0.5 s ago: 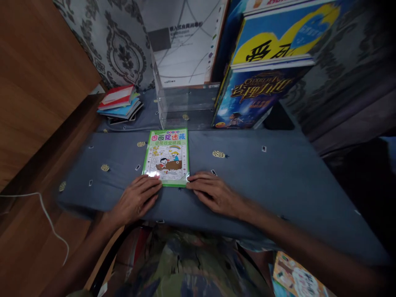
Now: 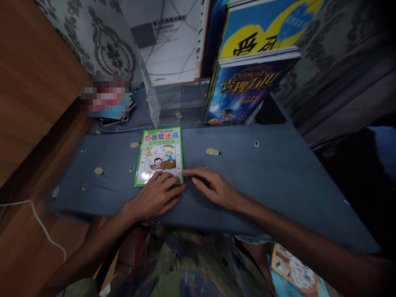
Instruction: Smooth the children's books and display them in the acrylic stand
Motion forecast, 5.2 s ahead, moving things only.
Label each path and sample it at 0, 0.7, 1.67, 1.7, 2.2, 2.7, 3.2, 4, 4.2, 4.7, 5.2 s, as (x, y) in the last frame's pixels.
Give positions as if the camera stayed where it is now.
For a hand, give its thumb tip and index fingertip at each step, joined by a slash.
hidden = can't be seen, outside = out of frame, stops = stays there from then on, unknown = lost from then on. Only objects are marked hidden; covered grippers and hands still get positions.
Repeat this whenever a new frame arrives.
left hand: (177, 198)/(186, 188) (176, 170)/(184, 163) (177, 141)/(182, 132) (177, 141)/(181, 132) (152, 139)/(155, 134) (146, 139)/(150, 135) (147, 140)/(150, 135) (143, 140)/(145, 133) (141, 139)/(146, 134) (145, 142)/(144, 141) (138, 143)/(143, 141)
right hand: (193, 179)/(180, 175) (190, 189)/(182, 189) (178, 136)/(172, 126) (177, 135)/(172, 126) (178, 137)/(175, 133) (155, 146)/(152, 138) (169, 148)/(169, 135) (171, 194)/(166, 164) (171, 194)/(166, 163) (172, 193)/(167, 165) (175, 188)/(169, 162)

